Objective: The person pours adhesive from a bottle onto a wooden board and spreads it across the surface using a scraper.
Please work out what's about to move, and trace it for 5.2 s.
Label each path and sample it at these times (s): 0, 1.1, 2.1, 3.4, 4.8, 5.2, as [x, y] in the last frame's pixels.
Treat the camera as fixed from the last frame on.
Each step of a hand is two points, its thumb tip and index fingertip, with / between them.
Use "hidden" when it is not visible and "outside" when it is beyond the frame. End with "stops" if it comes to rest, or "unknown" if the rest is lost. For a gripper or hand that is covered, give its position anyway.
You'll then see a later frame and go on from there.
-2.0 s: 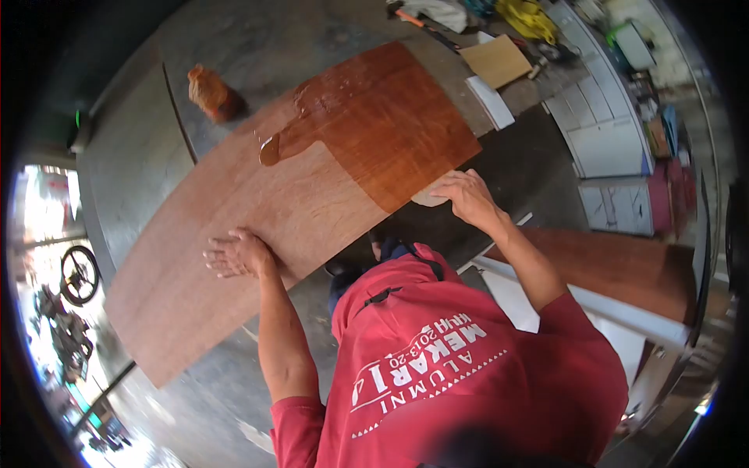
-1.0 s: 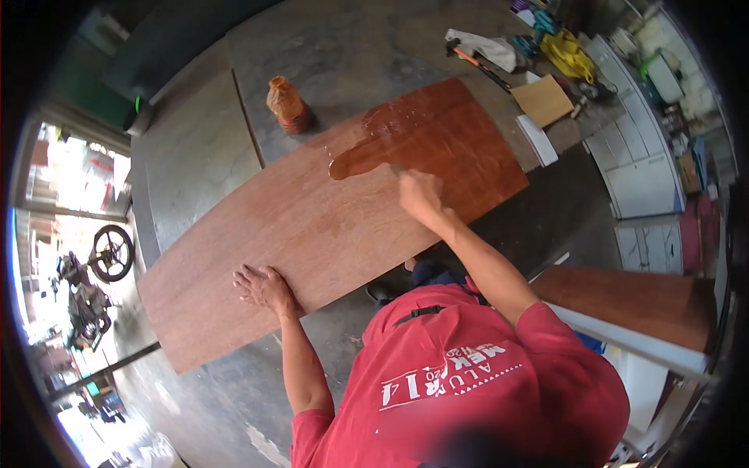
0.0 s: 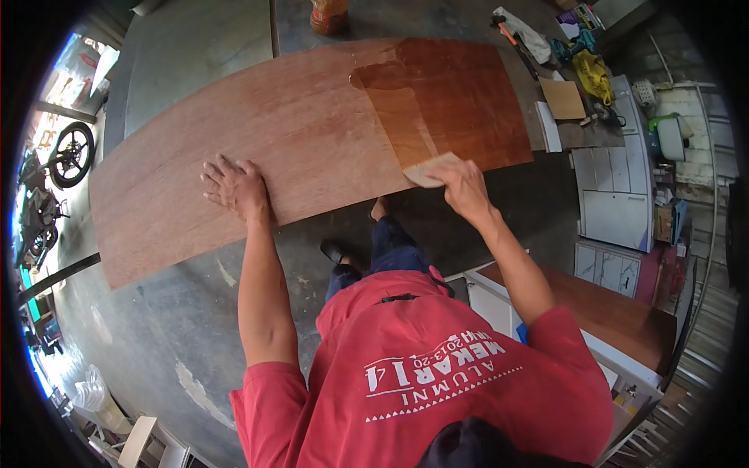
flat beige scraper: [431, 171] [387, 45] [402, 55] [437, 170] [438, 139] [407, 94]
right hand: [447, 176]/[431, 172] [397, 50]/[385, 43] [414, 56]/[398, 51] [457, 174]/[438, 166] [462, 142]/[447, 135] [425, 102]/[406, 97]

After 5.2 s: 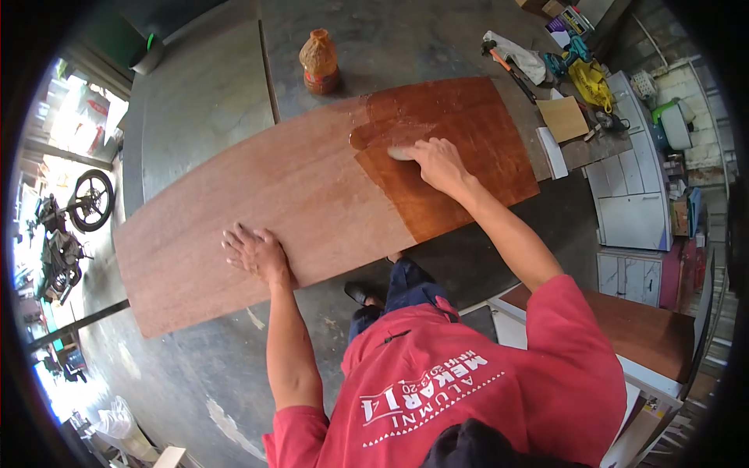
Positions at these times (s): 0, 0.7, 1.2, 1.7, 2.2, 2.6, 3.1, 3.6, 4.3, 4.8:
flat beige scraper: [405, 152] [472, 252] [503, 150] [510, 143] [368, 115] [424, 227] [358, 135] [383, 217] [353, 116] [341, 108]
right hand: [423, 159]/[405, 155] [487, 249]/[474, 247] [511, 165]/[505, 153] [510, 149]/[511, 149] [383, 125]/[379, 121] [442, 232]/[426, 225] [374, 141]/[364, 134] [400, 220]/[380, 216] [368, 117]/[357, 113] [354, 109]/[343, 104]

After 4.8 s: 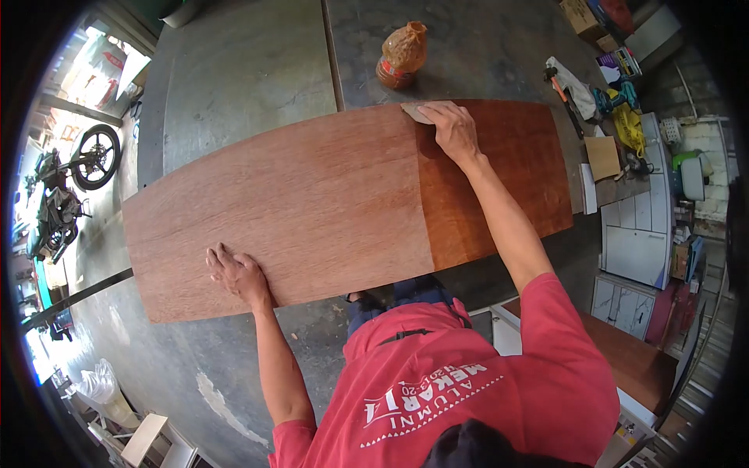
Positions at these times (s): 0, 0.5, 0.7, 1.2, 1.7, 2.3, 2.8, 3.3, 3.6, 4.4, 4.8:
flat beige scraper: [421, 112] [425, 112] [427, 121] [412, 140] [436, 280] [422, 140] [449, 119] [461, 120] [457, 116] [389, 164] [421, 299]
right hand: [436, 117]/[423, 109] [436, 121]/[423, 112] [439, 126]/[426, 117] [425, 144]/[413, 138] [453, 286]/[439, 279] [420, 154]/[409, 141] [449, 131]/[449, 128] [475, 128]/[458, 128] [467, 127]/[465, 121] [407, 164]/[395, 160] [440, 295]/[429, 288]

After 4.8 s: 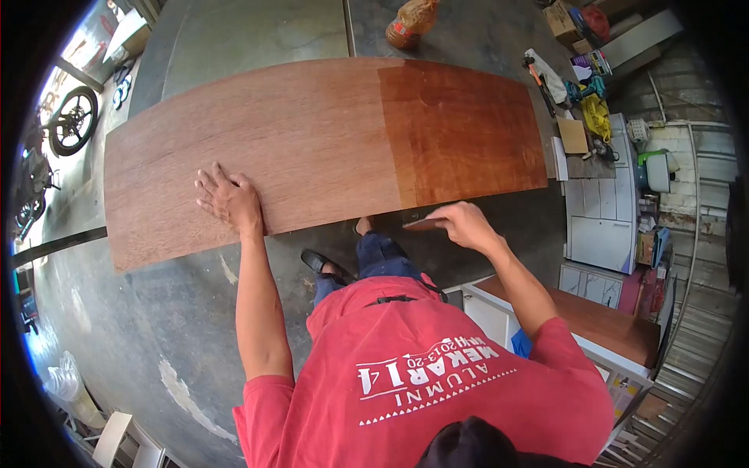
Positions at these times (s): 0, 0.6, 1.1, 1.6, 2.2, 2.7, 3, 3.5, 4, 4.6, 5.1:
flat beige scraper: [425, 222] [397, 65] [391, 67] [392, 65] [377, 65] [408, 200] [423, 179] [350, 113] [411, 144] [386, 198] [474, 149]
right hand: [444, 217]/[433, 211] [408, 71]/[398, 63] [400, 71]/[390, 64] [401, 73]/[388, 64] [393, 72]/[381, 67] [427, 204]/[411, 198] [431, 184]/[414, 175] [370, 112]/[350, 103] [419, 152]/[407, 140] [399, 213]/[399, 205] [468, 162]/[470, 157]

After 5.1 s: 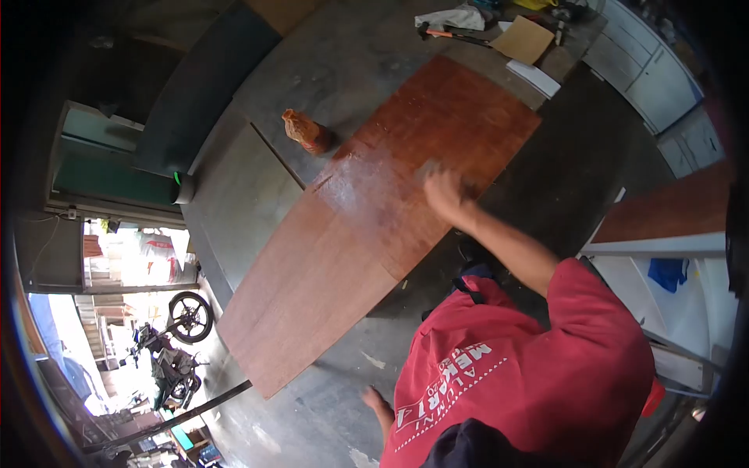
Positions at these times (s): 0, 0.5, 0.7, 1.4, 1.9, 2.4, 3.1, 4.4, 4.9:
flat beige scraper: [431, 172] [412, 207] [404, 222] [374, 277] [323, 223] [305, 198] [304, 192] [374, 296] [478, 227]
left hand: [364, 382]/[354, 384] [411, 382]/[411, 380] [403, 384]/[405, 381] [361, 398]/[362, 394] [365, 368]/[363, 363] [420, 390]/[420, 389] [393, 384]/[388, 380] [354, 383]/[353, 378] [307, 330]/[293, 325]
right hand: [434, 188]/[435, 180] [381, 105]/[384, 107] [329, 161]/[332, 160] [386, 275]/[374, 275] [335, 227]/[330, 218] [310, 200]/[303, 197] [312, 188]/[304, 190] [380, 298]/[376, 290] [482, 230]/[480, 225]

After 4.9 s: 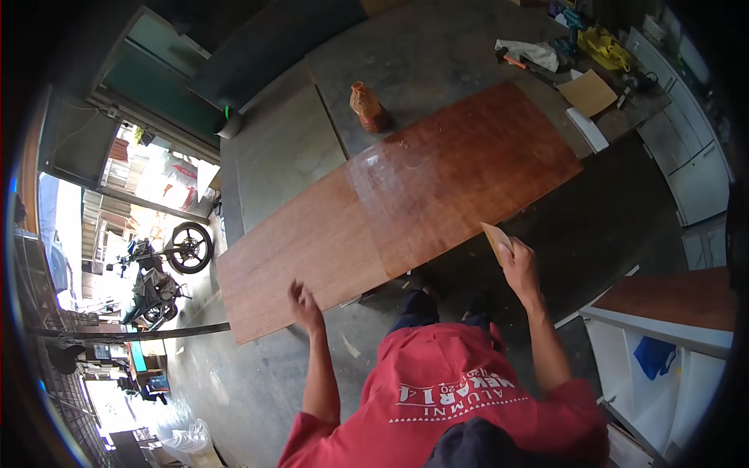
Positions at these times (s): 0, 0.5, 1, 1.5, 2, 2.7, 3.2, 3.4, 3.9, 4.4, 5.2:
flat beige scraper: [497, 242] [534, 282] [477, 205] [408, 129] [354, 200] [352, 247] [359, 231] [346, 233] [259, 227] [259, 240] [305, 187]
plastic bottle of amber adhesive: [369, 108] [369, 108] [312, 151] [226, 422] [217, 355] [267, 222] [283, 193] [256, 217] [222, 248] [225, 217] [237, 204]
left hand: [306, 288]/[295, 279] [378, 115]/[341, 106] [321, 161]/[299, 149] [233, 413]/[199, 418] [217, 353]/[199, 349] [274, 228]/[277, 206] [296, 192]/[291, 186] [271, 216]/[261, 213] [224, 263]/[217, 236] [230, 228]/[219, 210] [244, 273]/[232, 264]
right hand: [501, 245]/[499, 241] [536, 283]/[542, 283] [482, 208]/[485, 205] [409, 136]/[410, 135] [364, 200]/[356, 198] [359, 256]/[359, 246] [366, 239]/[365, 230] [352, 238]/[354, 230] [267, 232]/[261, 224] [269, 247]/[260, 238] [314, 185]/[309, 183]

